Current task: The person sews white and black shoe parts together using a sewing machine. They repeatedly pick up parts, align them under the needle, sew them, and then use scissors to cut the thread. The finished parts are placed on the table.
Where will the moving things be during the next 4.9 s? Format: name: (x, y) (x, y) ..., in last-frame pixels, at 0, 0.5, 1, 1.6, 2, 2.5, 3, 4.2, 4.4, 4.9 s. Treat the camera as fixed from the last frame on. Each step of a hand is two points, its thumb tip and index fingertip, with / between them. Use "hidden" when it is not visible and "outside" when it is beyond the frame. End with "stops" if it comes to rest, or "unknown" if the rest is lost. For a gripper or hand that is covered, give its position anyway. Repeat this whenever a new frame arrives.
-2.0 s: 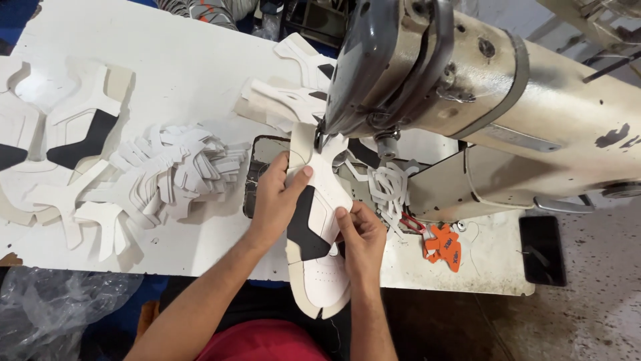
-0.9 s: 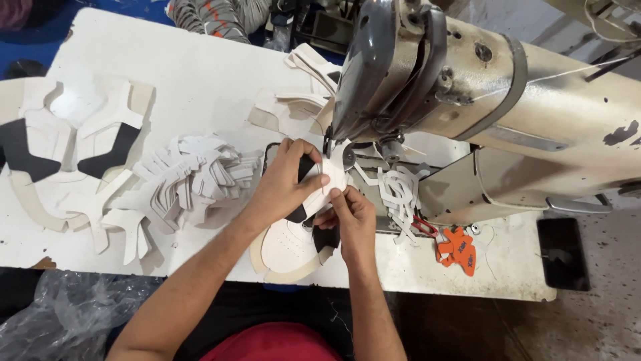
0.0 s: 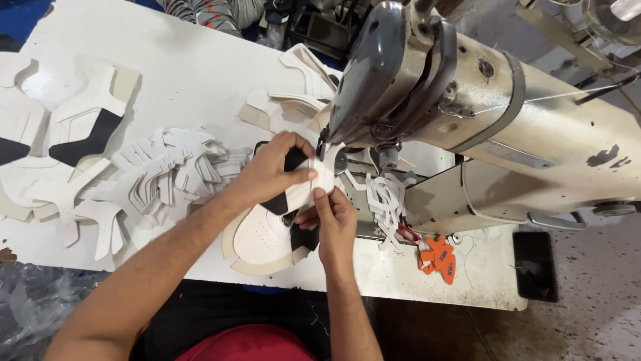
white shoe upper with beige trim: (290, 201) (288, 179) (326, 186) (331, 188) stops
white shoe upper with black trim: (290, 105) (290, 105) (290, 105) (290, 105) (309, 92) (266, 80) (154, 117) (270, 64) (275, 79) (275, 79)
black scissors: hidden hidden hidden hidden (301, 223) (301, 223) (289, 249) (300, 247) (296, 245) (298, 235)
left hand: (314, 176)/(308, 155) (313, 150)/(311, 133) (311, 156)/(297, 143) (285, 133)/(273, 124) (304, 93)/(285, 77) (242, 91)/(230, 65) (171, 180)/(150, 164) (265, 129)/(250, 89) (206, 221)/(200, 209) (85, 231)/(66, 233)
right hand: (321, 188)/(308, 192) (321, 163)/(305, 186) (470, 184)/(498, 165) (503, 225)/(540, 211) (489, 224)/(530, 207) (404, 237)/(412, 223) (312, 269)/(310, 259) (324, 260)/(326, 245) (323, 259)/(321, 250) (321, 251)/(316, 246)

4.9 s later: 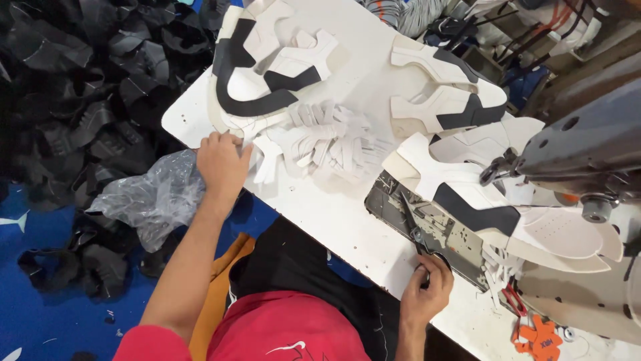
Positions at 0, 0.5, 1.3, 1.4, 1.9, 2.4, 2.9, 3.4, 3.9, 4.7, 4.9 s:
white shoe upper with beige trim: (491, 211) (491, 211) (491, 211) (491, 211) (491, 211) (494, 221) (502, 212) (504, 200) (499, 197) (482, 193) (488, 192)
black scissors: (418, 239) (416, 239) (417, 239) (418, 240) (421, 239) (427, 256) stops
left hand: (249, 146)/(236, 141) (247, 154)/(239, 134) (304, 168)/(287, 140) (279, 102)/(248, 83) (256, 66)/(228, 40) (451, 210)/(440, 193) (459, 219)/(462, 192) (475, 199)/(477, 176) (483, 183)/(487, 171) (457, 233)/(451, 226) (477, 201)/(467, 207)
right hand: (422, 265)/(420, 258) (419, 268)/(416, 259) (421, 267)/(417, 260) (420, 269)/(417, 261) (425, 267)/(424, 260) (491, 237)/(501, 216) (488, 222)/(499, 204) (500, 205)/(506, 189) stops

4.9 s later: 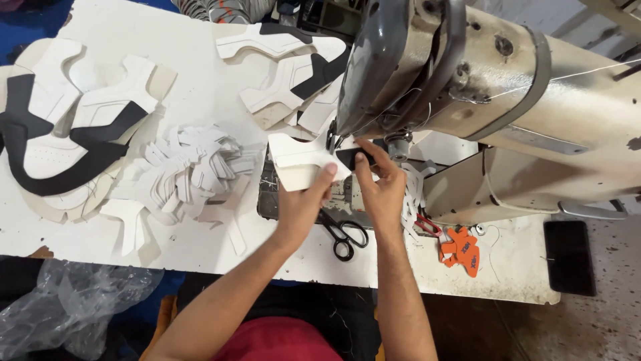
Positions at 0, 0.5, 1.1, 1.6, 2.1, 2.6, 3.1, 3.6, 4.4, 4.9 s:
white shoe upper with beige trim: (329, 158) (348, 152) (360, 149) (375, 139) (338, 142) stops
white shoe upper with black trim: (72, 122) (72, 122) (72, 122) (72, 122) (88, 124) (157, 185) (303, 244) (311, 242) (310, 249) (311, 250)
white Y-shaped overlay piece: (225, 213) (225, 213) (225, 213) (225, 213) (225, 213) (225, 213) (225, 213) (224, 208) (289, 226) (290, 227)
left hand: (331, 168)/(331, 175) (329, 153)/(327, 155) (326, 134)/(324, 132) (302, 151)/(296, 142) (76, 140)/(18, 142) (142, 232)/(131, 204) (293, 290)/(297, 263) (222, 221)/(210, 210) (277, 231)/(272, 222) (267, 233)/(262, 221)
right hand: (359, 156)/(360, 141) (362, 167)/(370, 141) (513, 200)/(556, 205) (400, 134)/(402, 135) (356, 239)/(351, 233) (317, 274)/(318, 235) (306, 273)/(330, 238) (311, 259)/(313, 238) (328, 255)/(316, 244) (317, 255)/(311, 254)

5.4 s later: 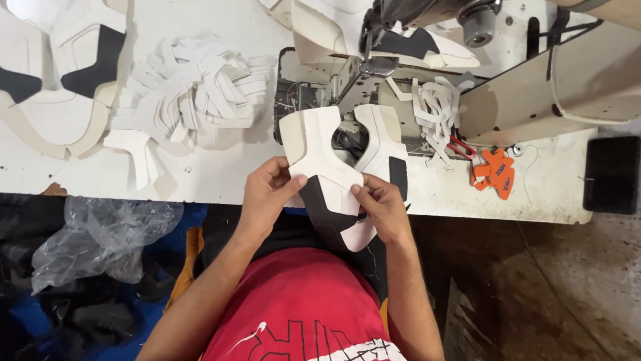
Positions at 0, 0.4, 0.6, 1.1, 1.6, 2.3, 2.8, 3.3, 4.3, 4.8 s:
white shoe upper with black trim: (343, 180) (345, 180) (347, 182) (345, 181) (351, 178) (390, 149) (395, 138) (394, 128) (378, 121) (362, 115)
white Y-shaped overlay piece: (319, 159) (323, 158) (328, 158) (328, 158) (335, 162) (426, 101) (437, 79) (453, 48) (471, 33) (459, 30)
left hand: (306, 178)/(303, 169) (316, 172)/(311, 157) (323, 170)/(318, 152) (321, 172)/(316, 153) (323, 141)/(324, 131) (381, 80)/(381, 70) (382, 64)/(380, 52) (380, 68)/(378, 57) (391, 80)/(371, 34) (383, 69)/(371, 37)
right hand: (354, 186)/(346, 181) (355, 187)/(348, 184) (360, 186)/(351, 181) (354, 190)/(348, 186) (363, 195)/(359, 189) (399, 172)/(395, 163) (407, 153)/(399, 148) (406, 134)/(400, 128) (389, 109)/(373, 116) (389, 96)/(370, 110)

